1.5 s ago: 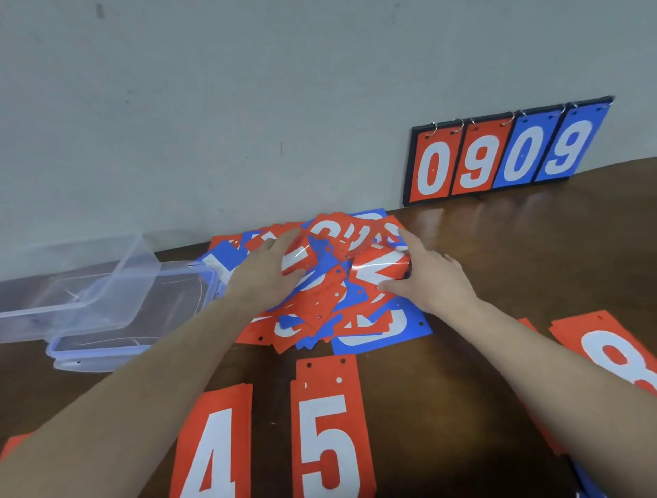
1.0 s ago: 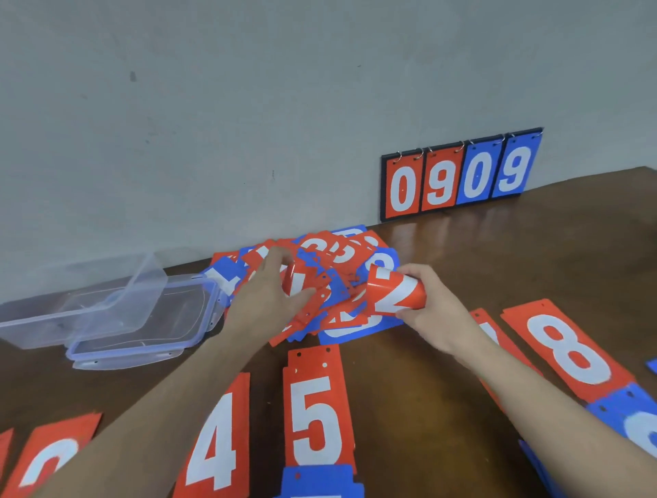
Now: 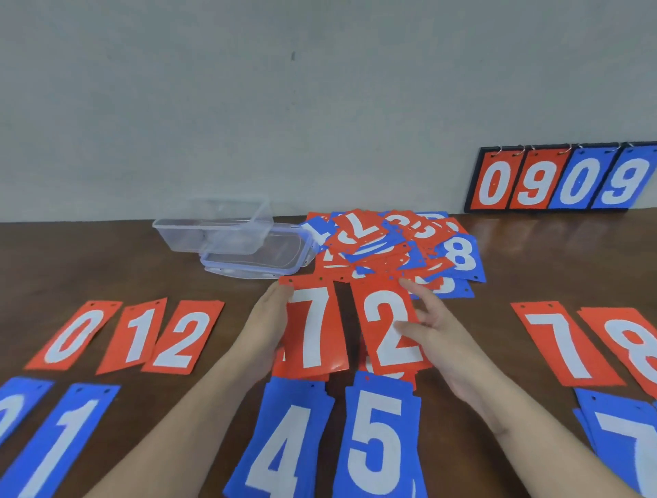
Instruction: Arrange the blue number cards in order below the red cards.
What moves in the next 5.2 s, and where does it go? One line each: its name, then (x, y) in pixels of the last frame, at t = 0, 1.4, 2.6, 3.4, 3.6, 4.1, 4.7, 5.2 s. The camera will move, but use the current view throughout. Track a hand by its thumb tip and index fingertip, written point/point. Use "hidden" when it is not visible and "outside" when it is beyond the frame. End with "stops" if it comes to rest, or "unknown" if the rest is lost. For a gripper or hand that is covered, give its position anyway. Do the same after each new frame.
red number 2 card: (391, 324) (189, 330) stops
red number 7 card: (311, 327) (78, 353) (560, 336) (546, 329) stops
red number 7 card: (359, 228) (359, 228) (359, 228) (359, 228) (359, 228) (359, 228) (369, 247) (371, 251)
red number 6 card: hidden hidden hidden hidden hidden (425, 228) (437, 235) (440, 241)
left hand: (288, 284)/(304, 286) (66, 316)/(84, 320) (520, 297)/(516, 290) (406, 262)/(405, 253) (360, 259)/(362, 250) (362, 234)/(358, 224) (381, 252)/(372, 232) (381, 258)/(374, 233)
right hand: (390, 319)/(397, 285) (194, 314)/(198, 285) (655, 339)/outside (494, 284)/(494, 269) (453, 275)/(452, 262) (435, 243)/(431, 232) (438, 257)/(452, 257) (439, 257)/(448, 234)

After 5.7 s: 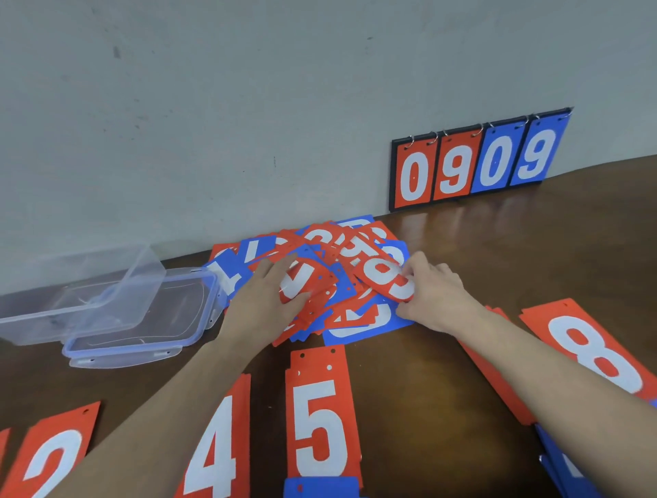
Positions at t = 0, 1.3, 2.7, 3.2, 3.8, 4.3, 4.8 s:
red number 7 card: (298, 281) (114, 457) (361, 401) (499, 357) (506, 362) stops
red number 6 card: (388, 275) (256, 411) (450, 400) stops
left hand: (308, 290)/(293, 254) (78, 441)/(92, 456) (340, 362)/(324, 330) (479, 325)/(454, 302) (418, 325)/(404, 294) (280, 310)/(266, 296) (288, 300)/(269, 280)
right hand: (400, 308)/(403, 272) (270, 410)/(277, 387) (446, 345)/(449, 309) (576, 328)/(572, 314) (513, 328)/(506, 316) (380, 309)/(371, 299) (361, 265)/(374, 240)

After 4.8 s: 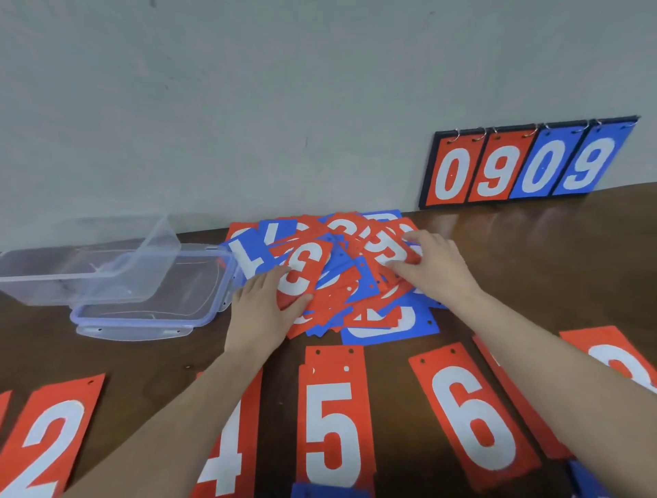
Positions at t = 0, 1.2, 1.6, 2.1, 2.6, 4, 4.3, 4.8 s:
red number 3 card: (302, 270) (283, 326) (229, 371) (130, 433) (55, 467) (129, 458) stops
red number 6 card: (388, 249) (413, 333) (393, 390) (325, 425) (271, 449) (468, 424) stops
left hand: (307, 291)/(289, 268) (275, 353)/(261, 321) (230, 408)/(197, 379) (124, 459)/(93, 431) (15, 420)/(16, 399) (295, 363)/(300, 345) (297, 329)/(294, 306) (284, 277)/(269, 256)
right hand: (388, 263)/(403, 237) (443, 335)/(449, 324) (421, 355)/(419, 347) (347, 378)/(347, 365) (287, 391)/(285, 379) (471, 386)/(474, 337) (451, 344)/(447, 318) (362, 282)/(357, 268)

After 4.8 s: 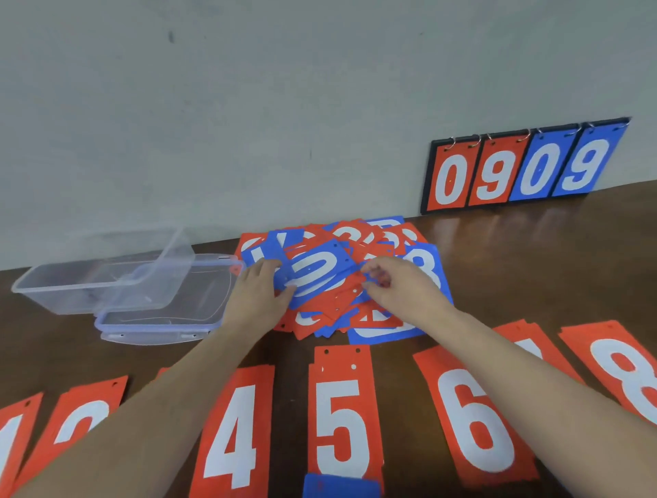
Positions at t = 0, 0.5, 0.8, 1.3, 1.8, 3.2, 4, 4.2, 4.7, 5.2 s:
blue number 1 card: (263, 256) (273, 266) (286, 275) (294, 283) (285, 303) outside outside outside outside outside
blue number 0 card: (315, 269) (315, 268) (320, 266) (336, 252) (380, 273) outside outside stops
left hand: (292, 282)/(278, 263) (291, 284)/(283, 260) (280, 300)/(287, 283) (258, 303)/(273, 291) (239, 312)/(263, 311) outside outside outside (10, 478)/(17, 447) (270, 349)/(273, 331)
right hand: (366, 284)/(361, 271) (327, 269)/(343, 234) (327, 269)/(348, 237) (377, 243)/(374, 258) (430, 262)/(423, 252) outside outside outside (141, 393)/(133, 376) (374, 333)/(368, 323)

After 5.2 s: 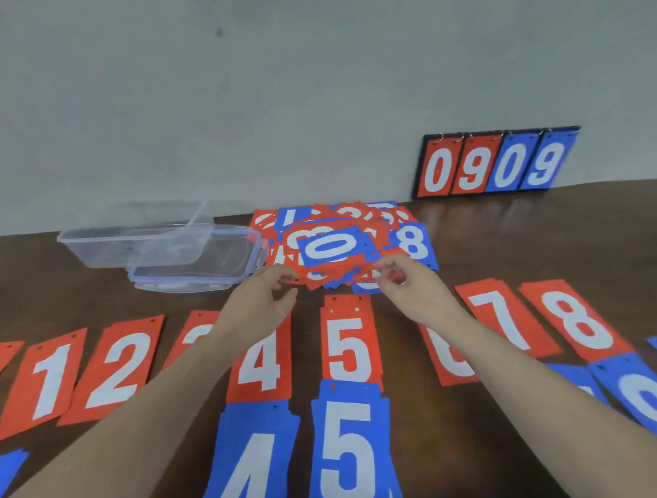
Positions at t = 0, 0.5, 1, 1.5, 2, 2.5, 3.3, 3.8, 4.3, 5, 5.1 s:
blue number 0 card: (331, 246) (331, 246) (336, 250) (343, 252) (343, 254) (331, 275) (192, 335) outside outside outside outside
blue number 8 card: (413, 243) (413, 243) (413, 246) (416, 246) (441, 244) (419, 251) (293, 301) (169, 358) (30, 435) (193, 363) (244, 345)
left hand: (294, 287)/(296, 274) (331, 258)/(325, 239) (342, 256)/(329, 228) (342, 256)/(333, 233) (337, 266)/(328, 237) (323, 287)/(315, 254) (163, 344)/(153, 322) outside outside (55, 386)/(60, 359) (127, 360)/(131, 335)
right hand: (378, 278)/(373, 270) (413, 257)/(409, 241) (414, 259)/(411, 225) (418, 265)/(416, 238) (445, 255)/(440, 245) (429, 275)/(414, 250) (318, 275)/(312, 280) (181, 345)/(188, 329) (45, 392)/(34, 399) (189, 317)/(191, 323) (245, 301)/(246, 306)

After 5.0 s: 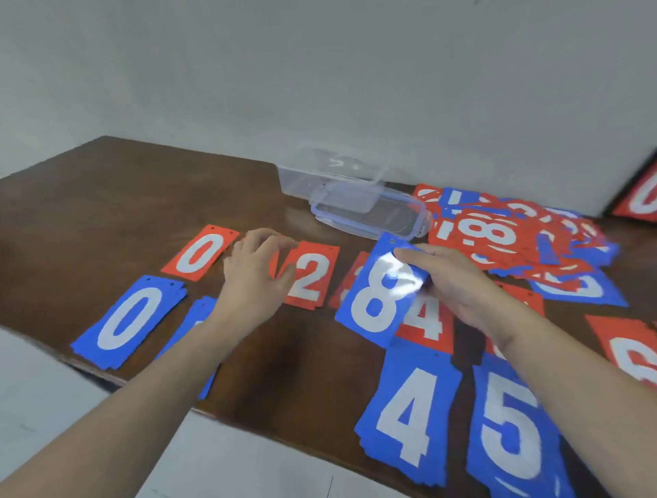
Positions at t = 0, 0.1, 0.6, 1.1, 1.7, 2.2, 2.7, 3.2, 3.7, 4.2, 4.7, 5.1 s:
blue number 8 card: (383, 291) (435, 292) outside outside outside stops
red number 8 card: (487, 232) (487, 232) (487, 232) (487, 232) (487, 232) (487, 232) (487, 232) (490, 236) (507, 226) (528, 233) (501, 274) (470, 273)
red number 4 card: hidden hidden hidden hidden hidden hidden (568, 236) (572, 239) (600, 245) (652, 281) (545, 292) (536, 288)
left hand: (291, 268)/(294, 250) (340, 268)/(345, 250) (594, 326)/(606, 313) outside outside (515, 255)/(518, 235) (517, 250)/(507, 221) (518, 248)/(508, 222) (536, 236)/(522, 209) (578, 245)/(542, 217) (552, 256)/(509, 236) (512, 249)/(474, 235)
right hand: (395, 251)/(388, 258) (450, 254)/(441, 259) outside outside outside (631, 284)/(620, 269) (590, 238)/(576, 222) (577, 253)/(578, 239) (616, 264)/(613, 236) outside (612, 296)/(592, 283) (532, 293)/(574, 259)

